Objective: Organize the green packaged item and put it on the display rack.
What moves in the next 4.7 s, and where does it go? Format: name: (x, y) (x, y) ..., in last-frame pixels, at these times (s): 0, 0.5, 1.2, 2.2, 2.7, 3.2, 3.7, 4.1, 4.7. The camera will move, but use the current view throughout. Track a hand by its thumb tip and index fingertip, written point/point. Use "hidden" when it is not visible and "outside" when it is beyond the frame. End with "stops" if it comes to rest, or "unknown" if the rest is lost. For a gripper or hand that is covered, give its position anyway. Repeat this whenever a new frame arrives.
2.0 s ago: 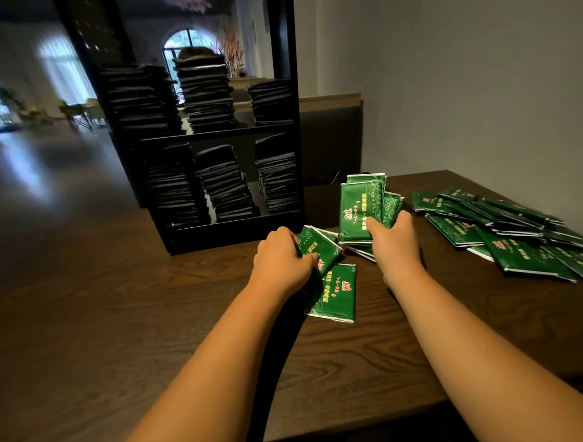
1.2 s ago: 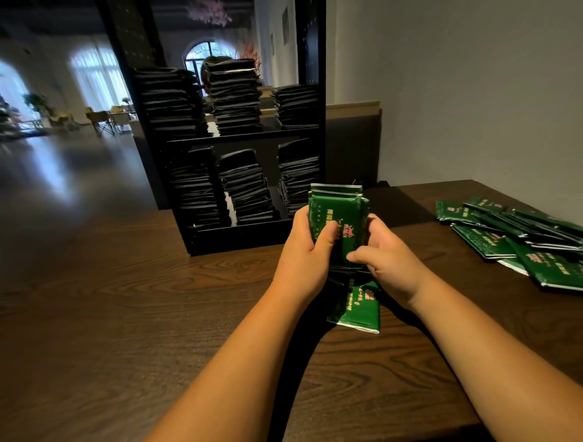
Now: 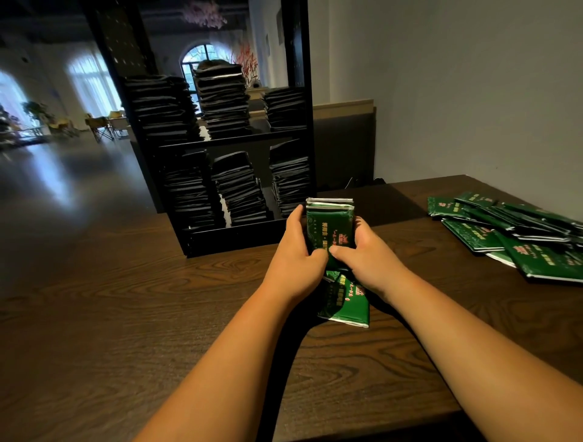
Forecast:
stack of green packets: (330, 232) (314, 207) (273, 63) (282, 70) (280, 75) stops
left hand: (318, 253)/(309, 206) (317, 242)/(300, 183) (280, 94)/(250, 52) (270, 84)/(256, 78) (275, 87)/(244, 70) (254, 75)/(249, 81) (261, 77)/(253, 86) (255, 90)/(256, 91) (265, 120)/(267, 108)
right hand: (328, 249)/(329, 223) (313, 217)/(320, 204) (281, 45)/(298, 54) (289, 62)/(304, 55) (286, 61)/(289, 49) (291, 58)/(282, 51) (297, 57)/(284, 47) (300, 56)/(287, 48) (331, 91)/(316, 85)

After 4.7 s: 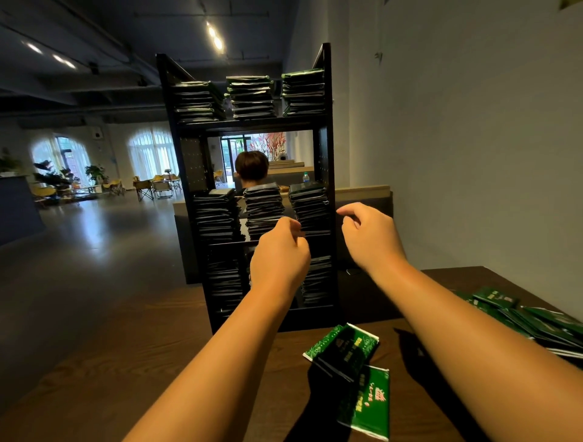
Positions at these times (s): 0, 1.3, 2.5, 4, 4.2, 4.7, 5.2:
stack of green packets: (343, 350) (360, 329) (351, 343) (398, 324) (453, 316) (478, 329) (485, 328)
left hand: (297, 235)/(298, 224) (360, 355)/(337, 312) (340, 342)/(331, 310) (402, 334)/(395, 315) (457, 330)/(455, 313) (481, 338)/(472, 324) (482, 340)/(476, 317)
right hand: (351, 215)/(339, 207) (363, 322)/(370, 313) (356, 352)/(349, 320) (404, 329)/(404, 337) (459, 323)/(462, 332) (534, 352)/(541, 325) (537, 330)/(537, 324)

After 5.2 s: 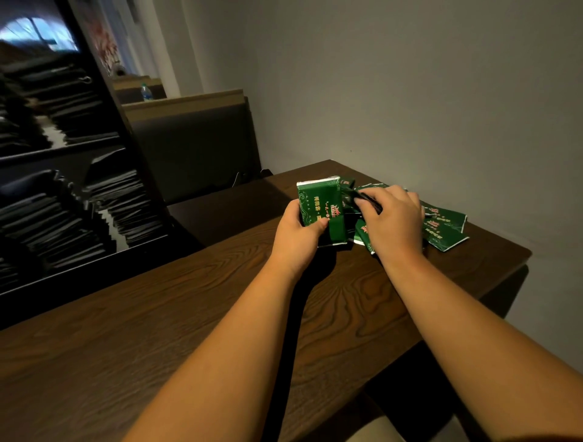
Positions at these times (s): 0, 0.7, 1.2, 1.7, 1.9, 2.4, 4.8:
stack of green packets: (322, 210) (190, 250) (115, 298) (106, 284) (117, 284) (91, 278) outside
left hand: (321, 221)/(315, 201) (188, 264)/(158, 232) (116, 307)/(113, 278) (104, 305)/(85, 274) (122, 322)/(98, 280) (110, 324)/(87, 266) outside
right hand: (361, 199)/(362, 193) (194, 197)/(204, 201) (123, 240)/(121, 263) (100, 277)/(97, 261) (106, 305)/(107, 282) (80, 290)/(90, 268) outside

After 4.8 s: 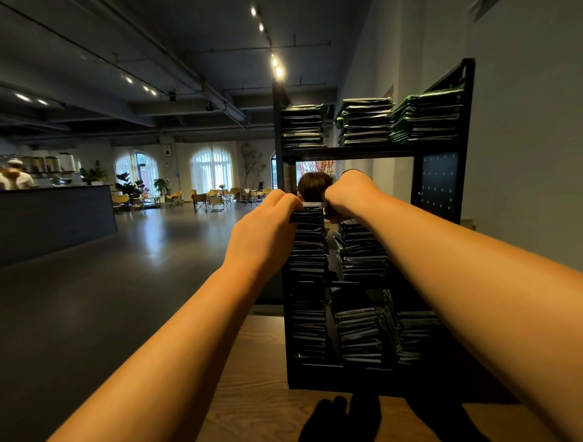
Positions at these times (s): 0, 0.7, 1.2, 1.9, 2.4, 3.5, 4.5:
left hand: (297, 218)/(298, 207) (359, 260)/(364, 248) (516, 353)/(524, 341) outside outside/(575, 377) outside outside
right hand: (332, 197)/(331, 200) (388, 218)/(376, 224) (555, 320)/(537, 324) outside outside outside outside

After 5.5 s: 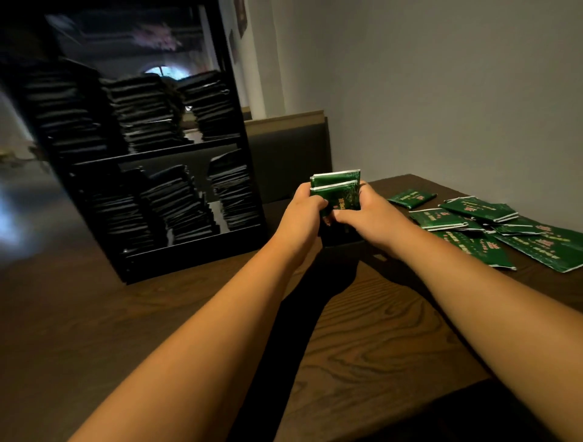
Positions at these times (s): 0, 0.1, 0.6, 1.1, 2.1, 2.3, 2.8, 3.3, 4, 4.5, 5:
stack of green packets: (337, 202) (313, 210) (229, 245) (201, 200) (106, 48) (107, 36) (119, 44) (115, 54) stops
left hand: (320, 207)/(328, 190) (298, 212)/(306, 194) (224, 265)/(225, 243) (222, 249)/(186, 183) (118, 93)/(98, 59) (111, 76)/(71, 37) (122, 68)/(97, 65) (120, 63)/(92, 82) (112, 50)/(100, 25) (263, 113)/(265, 107) (406, 211)/(389, 209)
right hand: (332, 213)/(337, 193) (310, 220)/(313, 199) (239, 271)/(240, 251) (209, 213)/(214, 197) (115, 67)/(124, 65) (104, 38)/(128, 54) (130, 41)/(155, 58) (142, 25)/(157, 51) (194, 34)/(187, 56) (296, 86)/(282, 103) (465, 199)/(459, 214)

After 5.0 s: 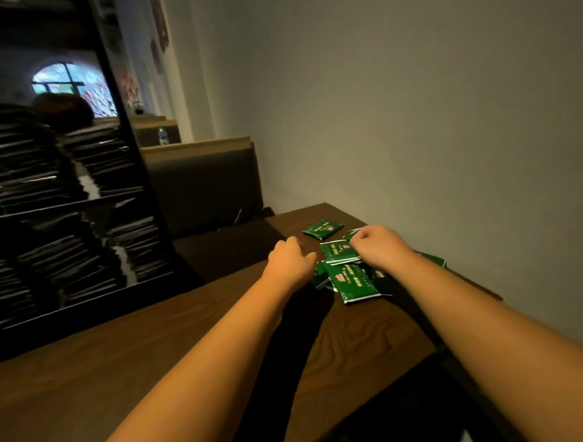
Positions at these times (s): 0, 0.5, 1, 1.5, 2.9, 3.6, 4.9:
stack of green packets: (338, 252) (331, 253) (325, 241) (345, 237) (338, 257) (284, 262) (69, 108)
left hand: (313, 253)/(301, 249) (319, 252)/(300, 251) (327, 260)/(322, 253) (341, 265)/(334, 245) (326, 250)/(337, 244) (305, 302)/(279, 245) (80, 139)/(37, 120)
right hand: (357, 242)/(355, 253) (339, 260)/(337, 252) (341, 262)/(339, 244) (339, 244)/(370, 229) (336, 270)/(341, 248) (289, 272)/(289, 259) (75, 99)/(106, 125)

